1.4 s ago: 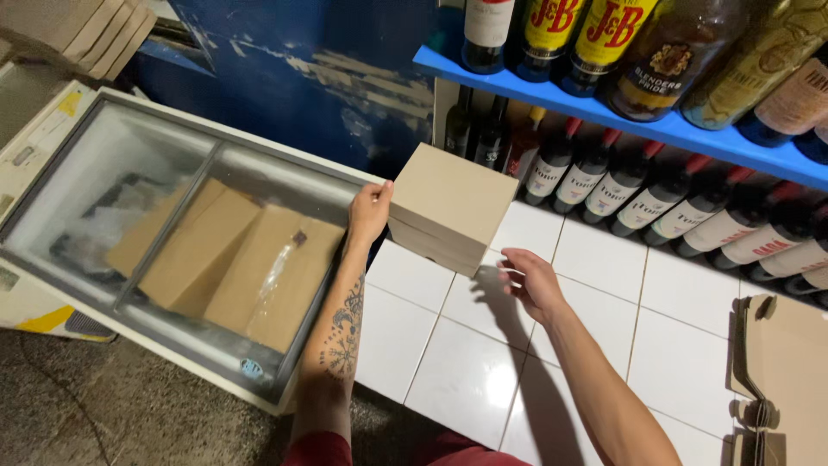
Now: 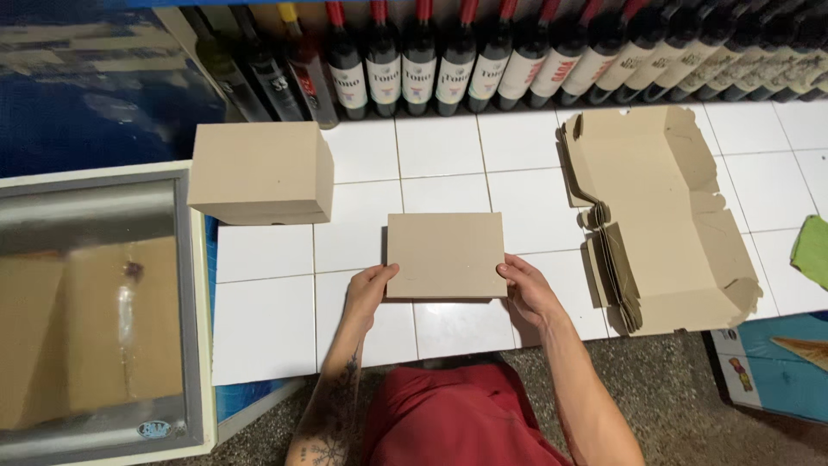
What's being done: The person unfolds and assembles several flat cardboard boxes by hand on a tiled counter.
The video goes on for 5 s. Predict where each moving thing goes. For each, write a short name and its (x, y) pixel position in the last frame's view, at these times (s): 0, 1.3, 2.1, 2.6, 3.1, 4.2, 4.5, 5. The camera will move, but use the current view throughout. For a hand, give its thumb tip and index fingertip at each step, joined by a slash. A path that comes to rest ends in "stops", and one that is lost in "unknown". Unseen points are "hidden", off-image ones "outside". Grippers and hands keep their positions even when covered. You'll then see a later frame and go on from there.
brown cardboard clamshell box: (445, 255) (452, 241) (449, 208) (441, 210) (455, 233) (434, 222) (429, 223) (442, 216)
left hand: (396, 265)/(388, 268) (395, 241)/(394, 253) (407, 256)/(393, 258) (395, 251)/(389, 239) (397, 303)/(399, 273) (429, 295)/(427, 285) (420, 261)/(427, 258) (433, 262)/(432, 262)
right hand: (499, 266)/(497, 254) (508, 249)/(506, 247) (496, 247)/(522, 222) (497, 243)/(497, 201) (508, 152)/(508, 149) (516, 243)/(506, 224) (516, 200)/(519, 184) (487, 284)/(486, 276)

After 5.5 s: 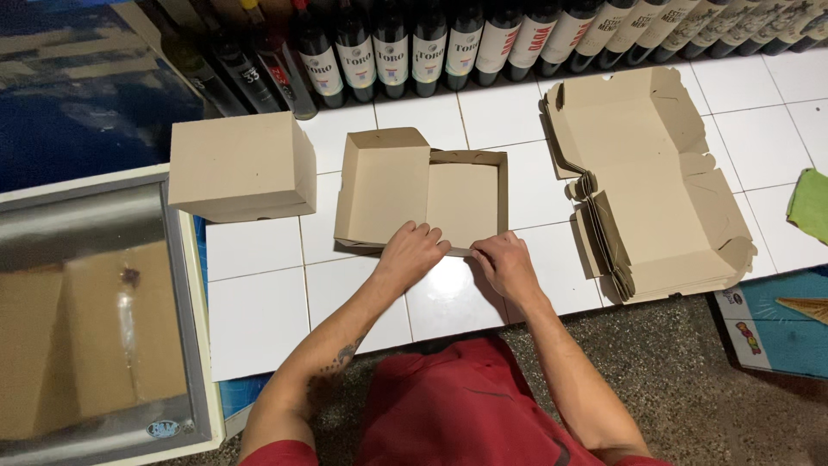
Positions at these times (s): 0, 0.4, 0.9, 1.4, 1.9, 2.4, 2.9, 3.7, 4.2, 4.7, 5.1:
brown cardboard clamshell box: (423, 195) (424, 193) (424, 194) (415, 192) (412, 196) (412, 198) (409, 203) (410, 207) (411, 207) (405, 205) (409, 212)
left hand: (435, 247)/(434, 252) (434, 248)/(433, 255) (437, 244)/(436, 250) (412, 244)/(420, 242) (459, 250)/(465, 247) (468, 249)/(474, 251) (470, 243)/(476, 247) (472, 246)/(478, 249) (464, 246)/(480, 243) (450, 257)/(469, 253) (428, 282)/(438, 289)
right hand: (474, 254)/(471, 250) (473, 252)/(470, 248) (472, 250)/(470, 246) (474, 249)/(470, 245) (500, 260)/(499, 255) (503, 257)/(494, 254) (505, 256)/(494, 253) (503, 255)/(487, 254) (509, 258)/(497, 249) (512, 265)/(502, 254) (513, 243)/(487, 208)

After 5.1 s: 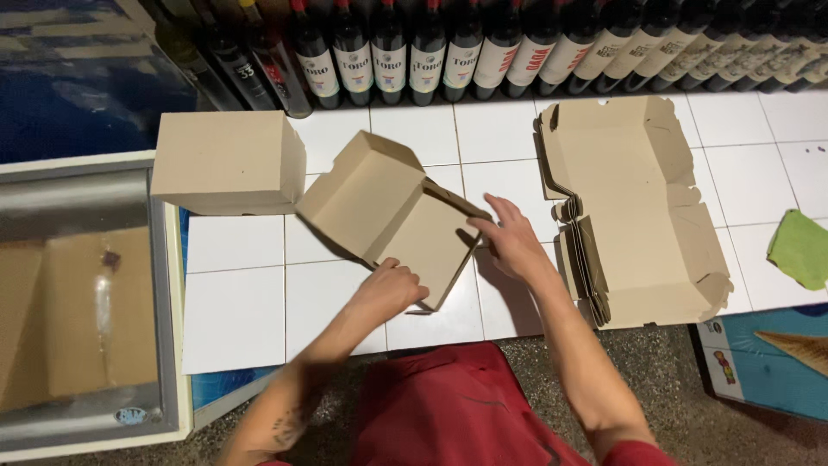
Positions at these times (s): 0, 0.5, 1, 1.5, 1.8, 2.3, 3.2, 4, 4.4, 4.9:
brown cardboard clamshell box: (393, 220) (446, 200) (446, 212) (448, 209) (450, 208) (452, 208) (457, 212) (462, 213) (461, 213) (456, 214)
left hand: (407, 291)/(417, 299) (377, 243)/(386, 238) (383, 278)/(390, 271) (390, 263)/(394, 257) (385, 260)/(387, 259) (395, 260)/(395, 260) (385, 262)/(390, 252) (386, 263)/(392, 263) (386, 265)/(392, 265) (359, 264)/(358, 259)
right hand: (494, 259)/(471, 222) (433, 302)/(442, 294) (437, 271)/(434, 268) (442, 262)/(442, 263) (449, 255)/(452, 261) (440, 255)/(442, 260) (426, 263)/(423, 253) (420, 265)/(411, 260) (402, 264)/(399, 264) (415, 267)/(412, 265)

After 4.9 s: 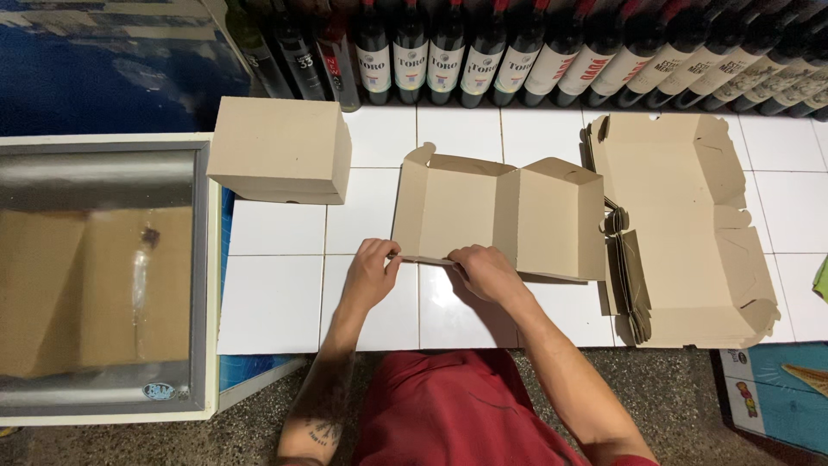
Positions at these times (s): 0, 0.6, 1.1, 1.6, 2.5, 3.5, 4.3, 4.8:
brown cardboard clamshell box: (501, 217) (486, 235) (474, 238) (469, 234) (455, 229) stops
left hand: (399, 259)/(398, 254) (380, 285)/(386, 284) (351, 293)/(365, 276) (448, 286)/(468, 263) (513, 294)/(521, 288) (521, 323)/(519, 306) (533, 202)/(535, 202) (535, 205)/(534, 202)
right hand: (456, 267)/(452, 264) (492, 306)/(474, 282) (544, 298)/(546, 273) (550, 297)/(553, 283) (545, 296)/(538, 295) (587, 298)/(569, 294) (556, 203)/(561, 208) (560, 203)/(564, 208)

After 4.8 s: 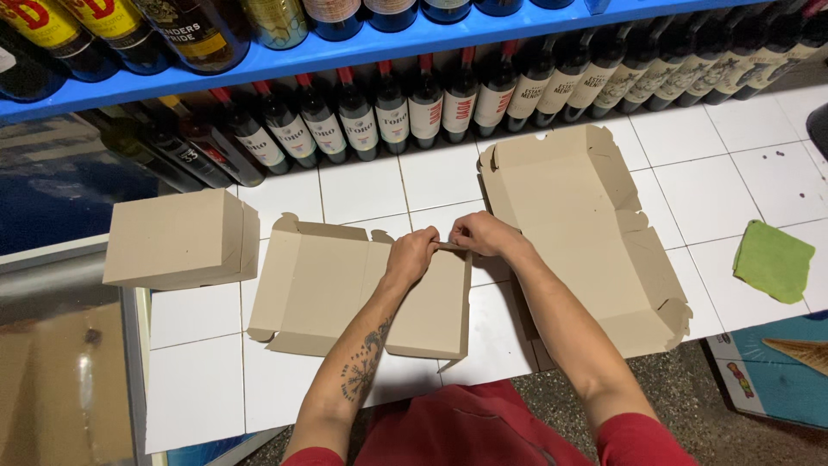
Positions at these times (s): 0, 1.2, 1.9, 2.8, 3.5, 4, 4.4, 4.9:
brown cardboard clamshell box: (362, 290) (376, 285) (485, 157) (539, 310) (608, 273) (577, 239) (566, 235) (564, 239)
left hand: (435, 245)/(434, 243) (395, 215)/(402, 207) (308, 114)/(316, 91) (405, 250)/(400, 212) (510, 173)/(517, 169) (502, 140)/(503, 138) (495, 139)/(495, 142) (492, 140)/(493, 139)
right hand: (453, 242)/(460, 245) (496, 304)/(493, 308) (493, 338)/(488, 334) (638, 421)/(661, 397) (694, 379)/(716, 359) (648, 308)/(664, 302) (639, 316)/(646, 326) (627, 331)/(627, 348)

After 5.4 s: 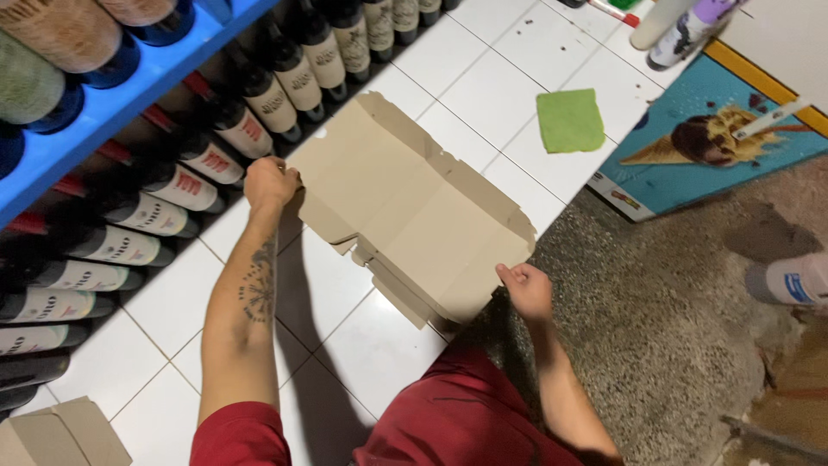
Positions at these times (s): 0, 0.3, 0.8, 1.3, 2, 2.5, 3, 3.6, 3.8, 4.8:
brown cardboard clamshell box: (411, 205) (412, 206) (412, 209) (384, 191) stops
brown cardboard clamshell box: (54, 438) (54, 438) (54, 438) (54, 438) (46, 443) (94, 406) (116, 401) (219, 338) (292, 327) (325, 343)
left hand: (291, 171)/(284, 166) (297, 178)/(284, 163) (299, 180)/(279, 157) (275, 209)/(254, 184) outside outside outside outside outside/(185, 460) outside/(232, 463)
right hand: (500, 265)/(509, 279) (496, 269)/(505, 282) (499, 274)/(507, 286) (491, 300)/(500, 320) (332, 450)/(357, 440) (312, 457)/(334, 448) (289, 453)/(305, 453) (274, 424)/(288, 434) (295, 379)/(285, 386) (325, 388)/(323, 358)

